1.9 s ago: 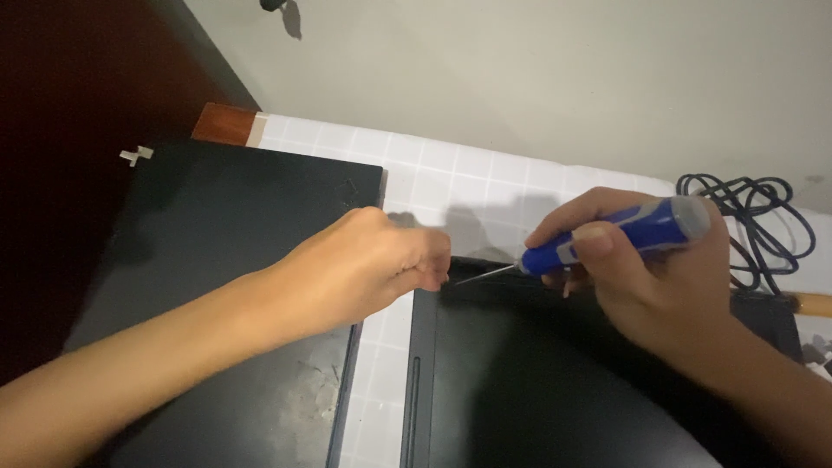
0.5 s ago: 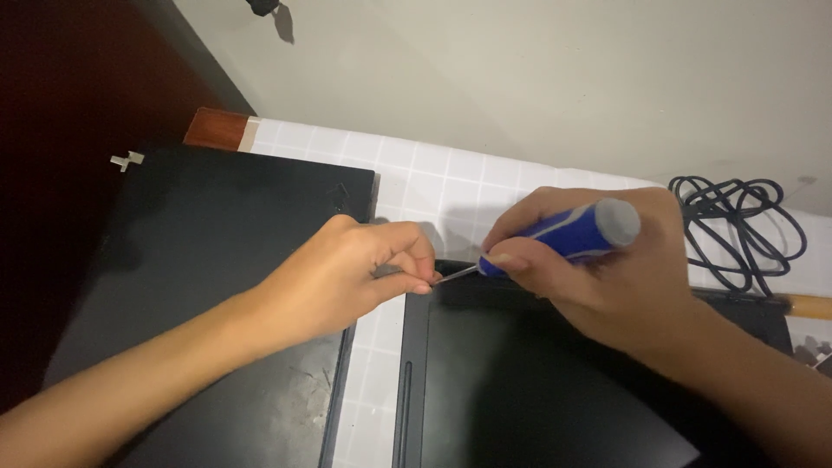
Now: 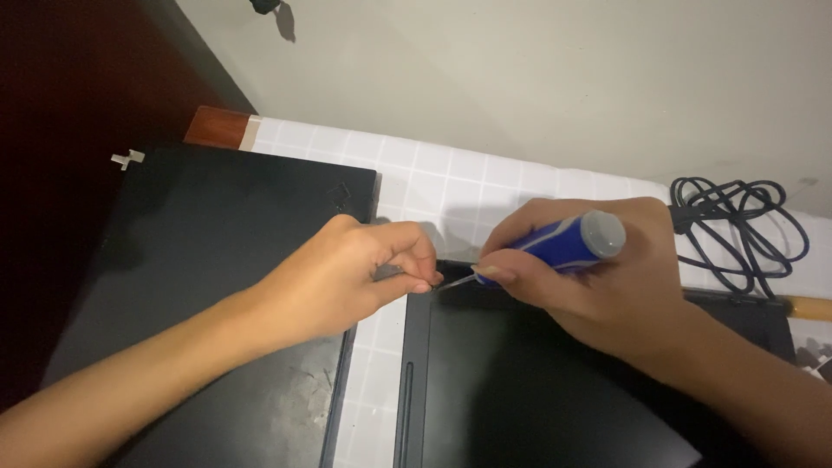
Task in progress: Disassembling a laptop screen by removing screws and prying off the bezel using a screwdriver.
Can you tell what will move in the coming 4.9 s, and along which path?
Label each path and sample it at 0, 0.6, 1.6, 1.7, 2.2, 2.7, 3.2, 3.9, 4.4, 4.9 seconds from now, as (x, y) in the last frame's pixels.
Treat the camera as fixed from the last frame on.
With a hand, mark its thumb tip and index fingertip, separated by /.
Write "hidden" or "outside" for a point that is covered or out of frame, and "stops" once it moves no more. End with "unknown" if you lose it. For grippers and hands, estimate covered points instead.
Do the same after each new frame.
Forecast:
blue and grey screwdriver: (543, 250) (544, 248) (550, 255) (550, 254) (526, 255) (512, 247) (490, 233) (490, 233) (448, 250) (455, 234)
left hand: (424, 283)/(421, 285) (413, 284)/(417, 284) (403, 283)/(409, 294) (407, 287)/(411, 292) (411, 288)/(417, 287) (426, 293)/(437, 276) (437, 288)/(451, 263) (439, 285)/(437, 289) (441, 281)/(434, 275) (429, 279)/(432, 282)
right hand: (478, 262)/(494, 270) (476, 267)/(495, 270) (478, 269)/(496, 275) (478, 268)/(494, 274) (449, 276)/(476, 277) (432, 265)/(469, 282) (417, 256)/(461, 272) (480, 220)/(423, 167) (432, 269)/(399, 209) (415, 271)/(405, 199)

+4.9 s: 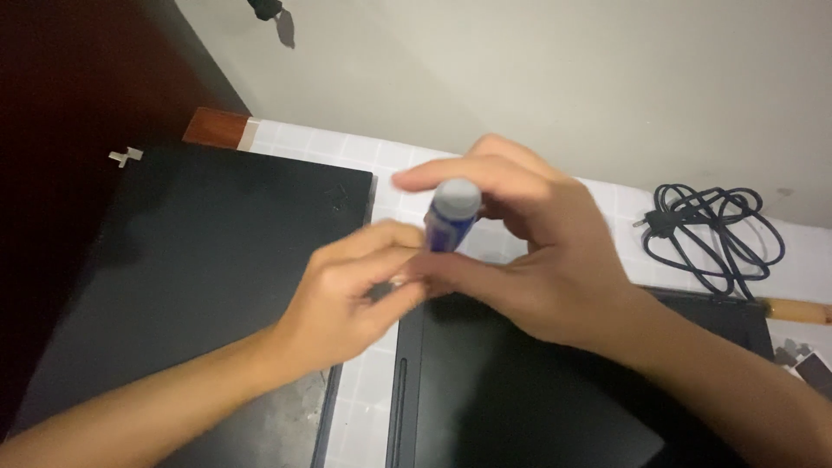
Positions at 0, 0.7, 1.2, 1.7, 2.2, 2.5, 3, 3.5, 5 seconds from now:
blue and grey screwdriver: (447, 226) (459, 284) (462, 246) (460, 248) (445, 241) (450, 248) (460, 248) (452, 244) (444, 242)
left hand: (422, 275)/(424, 277) (415, 276)/(432, 295) (425, 288)/(425, 268) (427, 282)/(430, 281) (431, 281)/(416, 293) (420, 278)/(413, 287) (430, 284)/(425, 279) (427, 279)/(435, 284) (429, 282)/(446, 282)
right hand: (408, 262)/(400, 192) (422, 307)/(384, 217) (417, 287)/(414, 254) (414, 276)/(426, 254) (424, 279)/(425, 219) (410, 302)/(429, 232) (422, 289)/(421, 235) (430, 271)/(416, 206) (451, 240)/(418, 197)

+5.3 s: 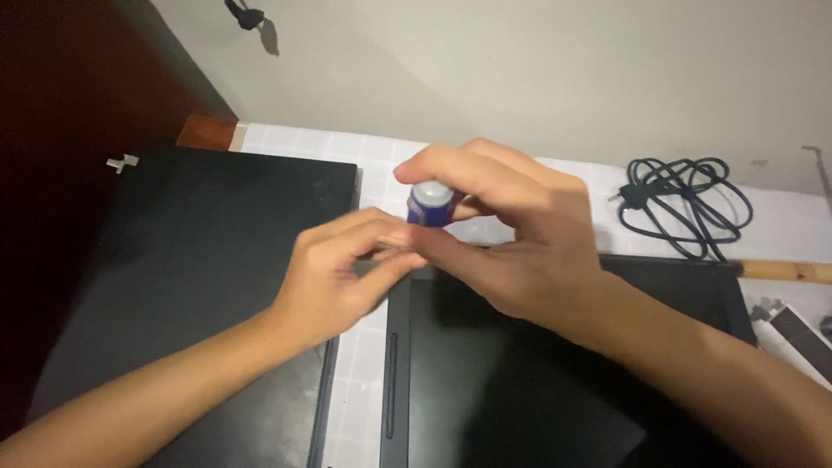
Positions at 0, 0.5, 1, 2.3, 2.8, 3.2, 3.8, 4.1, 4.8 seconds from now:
blue and grey screwdriver: (428, 212) (402, 205) (404, 221) (802, 339) outside outside outside outside outside
black Dell laptop screen with bezel: (572, 372) (572, 372) (572, 372) (572, 372) (572, 372) (561, 409) (536, 382) (530, 314) (519, 340)
left hand: (420, 259)/(420, 248) (409, 249)/(410, 256) (412, 263)/(409, 270) (571, 334)/(572, 270) (723, 353)/(723, 278) (481, 332)/(437, 269) (402, 297)/(364, 309) (388, 225)/(349, 269) (380, 248)/(382, 231)
right hand: (397, 224)/(402, 182) (400, 209)/(361, 158) (377, 228)/(386, 181) (750, 310)/(746, 290) (810, 292)/(782, 291) (800, 361)/(797, 374) (812, 358)/(782, 332) (820, 342)/(792, 324) (806, 342)/(786, 356)

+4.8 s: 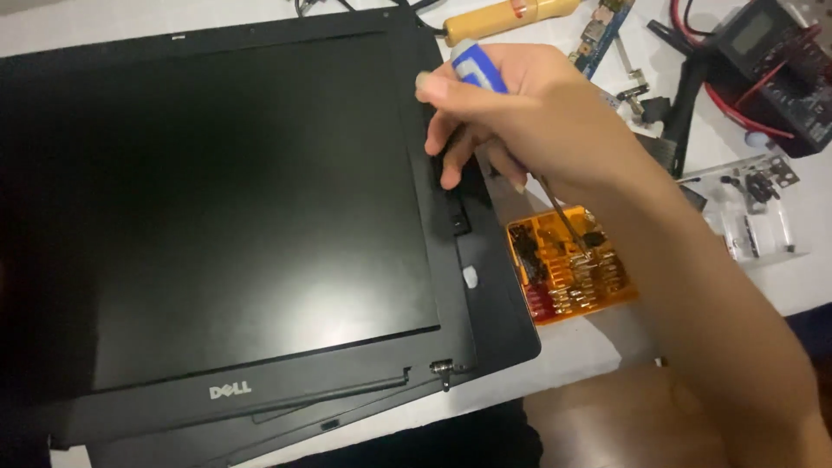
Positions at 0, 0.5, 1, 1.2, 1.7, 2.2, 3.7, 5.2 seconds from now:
blue and grey screwdriver: (494, 94) (555, 101) (594, 88) (648, 65) (671, 63) (653, 66) (685, 61) (543, 180)
black Dell laptop screen with bezel: (208, 214) (221, 219) (231, 221) (225, 244) (224, 235) stops
left hand: (27, 171)/(57, 150) (474, 351)/(522, 313) (480, 352)/(528, 312) (483, 362)/(530, 317) (525, 248)/(533, 224) (506, 243)/(526, 229) (521, 236)/(518, 242) (463, 222)/(470, 224)
right hand: (423, 80)/(435, 110) (514, 7)/(484, 46) outside/(549, 34) outside/(574, 18) outside/(619, 34) outside/(598, 6) outside/(658, 4) (472, 222)/(468, 196)

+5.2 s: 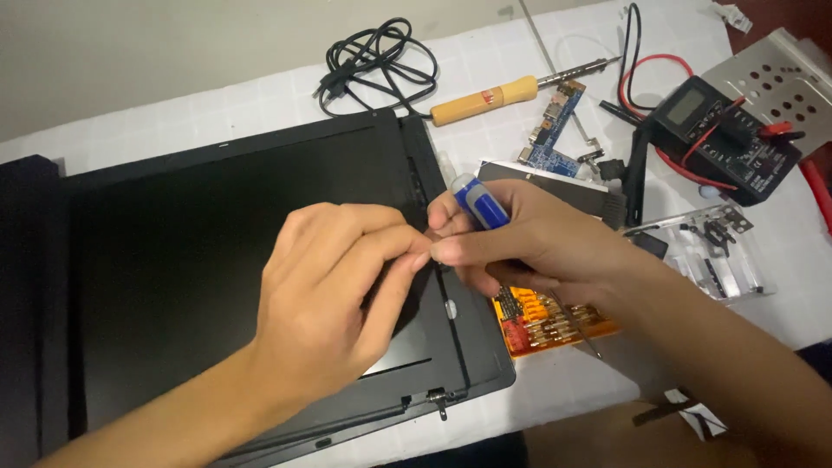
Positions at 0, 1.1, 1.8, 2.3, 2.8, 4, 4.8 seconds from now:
blue and grey screwdriver: (494, 218) (481, 226) (488, 207) (492, 201) stops
black Dell laptop screen with bezel: (247, 279) (247, 279) (247, 279) (243, 264) stops
left hand: (414, 244)/(421, 246) (406, 274)/(413, 267) (433, 344)/(430, 348) (425, 384)/(435, 405) (404, 401)/(430, 410) (403, 410)/(432, 404) (408, 400)/(442, 404)
right hand: (436, 252)/(438, 233) (424, 278)/(445, 249) (436, 250)/(471, 225) (432, 229)/(473, 212) (429, 224)/(471, 208) (432, 229)/(469, 213) (435, 228)/(471, 210)

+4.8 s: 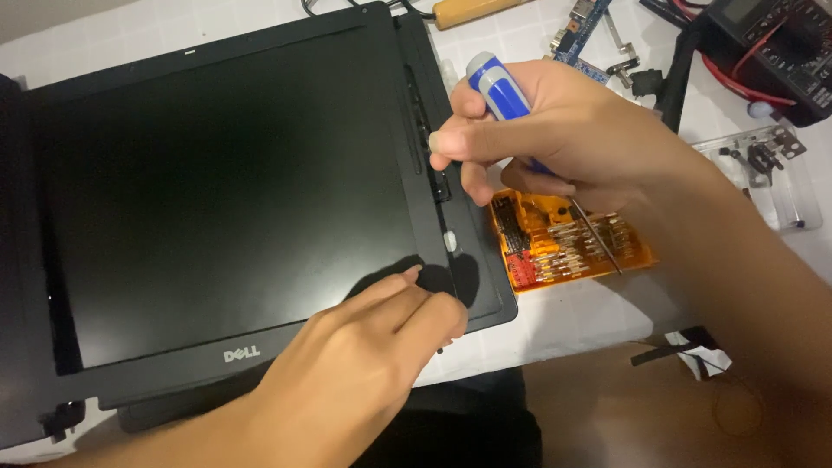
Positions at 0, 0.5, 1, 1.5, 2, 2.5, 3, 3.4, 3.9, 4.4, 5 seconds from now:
blue and grey screwdriver: (511, 109) (511, 107) (522, 159) (426, 240) (424, 246) (455, 381) (487, 358) (460, 404) (492, 424) (473, 401) (464, 393)
left hand: (407, 340)/(442, 346) (444, 342)/(448, 327) (477, 362)/(466, 311) (455, 331)/(458, 328) (447, 328)/(450, 329) (447, 342)/(443, 337) (439, 333)/(450, 344) (442, 353)/(434, 370) (495, 430)/(502, 389) (484, 413)/(493, 375) (496, 407)/(473, 396)
right hand: (438, 148)/(482, 126) (441, 144)/(481, 123) (479, 48)/(461, 138) (389, 191)/(371, 189) (385, 209)/(370, 207) (445, 404)/(387, 302) (455, 340)/(434, 282) (419, 434)/(419, 356) outside/(467, 375) (491, 440)/(457, 378) (455, 432)/(425, 358)

